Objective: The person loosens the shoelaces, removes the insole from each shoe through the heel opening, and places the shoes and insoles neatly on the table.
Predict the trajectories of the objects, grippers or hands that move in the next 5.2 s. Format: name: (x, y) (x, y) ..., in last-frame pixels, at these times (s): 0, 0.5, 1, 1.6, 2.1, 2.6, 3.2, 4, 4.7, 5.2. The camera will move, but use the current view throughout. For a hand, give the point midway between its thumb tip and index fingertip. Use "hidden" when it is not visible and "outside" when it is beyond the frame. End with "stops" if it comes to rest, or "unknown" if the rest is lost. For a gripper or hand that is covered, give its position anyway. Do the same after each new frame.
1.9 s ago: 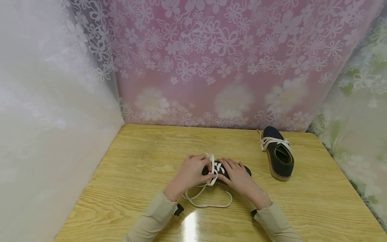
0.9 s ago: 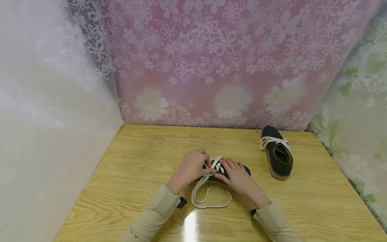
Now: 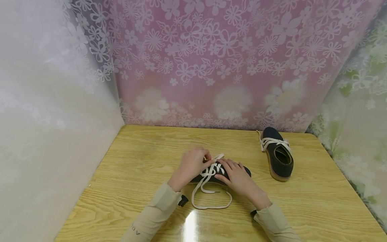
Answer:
left hand: (216, 162) (215, 167) (217, 147) (214, 167) (216, 145) (208, 160) (206, 178) (201, 165) (197, 172) (201, 162)

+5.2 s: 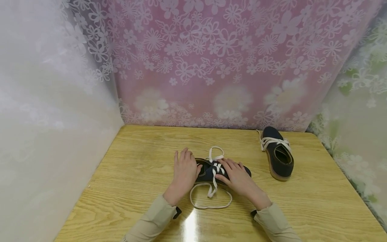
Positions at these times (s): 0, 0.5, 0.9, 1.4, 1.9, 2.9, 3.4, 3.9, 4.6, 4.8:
black insole: (203, 169) (202, 167) (199, 167) (199, 167) (198, 167) (198, 166) (196, 166) (196, 167) (183, 160) (179, 155)
left hand: (201, 162) (202, 161) (191, 155) (204, 169) (196, 167) (201, 170) (195, 169) (196, 169) (183, 162) (180, 158)

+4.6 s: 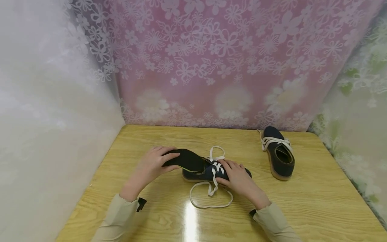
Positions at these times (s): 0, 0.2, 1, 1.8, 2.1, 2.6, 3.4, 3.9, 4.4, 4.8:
black insole: (184, 159) (180, 155) (164, 153) (163, 158) (163, 155) (162, 154) stops
left hand: (184, 161) (181, 158) (170, 156) (172, 166) (171, 164) unknown
right hand: (220, 169) (221, 169) (221, 169) (221, 169) (221, 169) (221, 169) (221, 168) (216, 183) (215, 199) (220, 195)

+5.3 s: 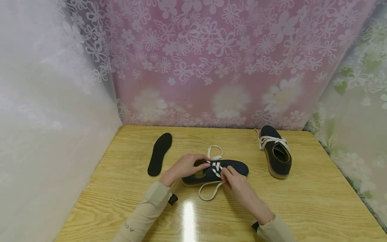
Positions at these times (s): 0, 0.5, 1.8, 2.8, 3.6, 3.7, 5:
navy sneaker with white laces: (215, 173) (214, 174) (221, 174) (221, 174) (223, 172) (224, 171) (244, 150)
left hand: (214, 163) (212, 165) (210, 164) (212, 171) (226, 179) (228, 177) (246, 153)
right hand: (228, 180) (232, 172) (239, 172) (241, 171) (238, 168) (239, 167) (258, 148)

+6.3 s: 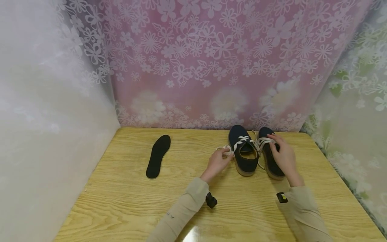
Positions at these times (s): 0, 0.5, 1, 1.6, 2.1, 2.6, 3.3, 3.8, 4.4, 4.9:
navy sneaker with tied white laces: (273, 153) (273, 153) (272, 153) (274, 161) (273, 167) (273, 168) (268, 175) (262, 179) (255, 183) (247, 186)
left hand: (235, 152) (234, 154) (237, 148) (255, 157) (270, 167) (272, 170) (265, 174) (256, 176) (245, 175) (233, 175)
right hand: (271, 139) (273, 143) (272, 143) (273, 150) (271, 157) (271, 158) (269, 162) (276, 159) (273, 169) (266, 178)

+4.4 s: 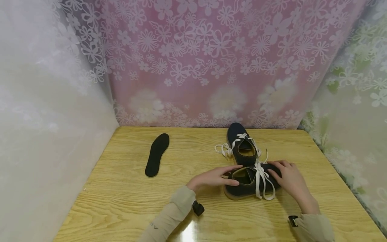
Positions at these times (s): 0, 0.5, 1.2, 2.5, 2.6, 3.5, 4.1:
navy sneaker with tied white laces: (254, 180) (246, 183) (237, 184) (222, 184) (220, 184) (209, 181) (206, 180)
left hand: (244, 173) (232, 172) (224, 167) (211, 164) (209, 165) (201, 163) (198, 162)
right hand: (271, 166) (264, 175) (256, 182) (241, 183) (240, 183) (229, 178) (220, 174)

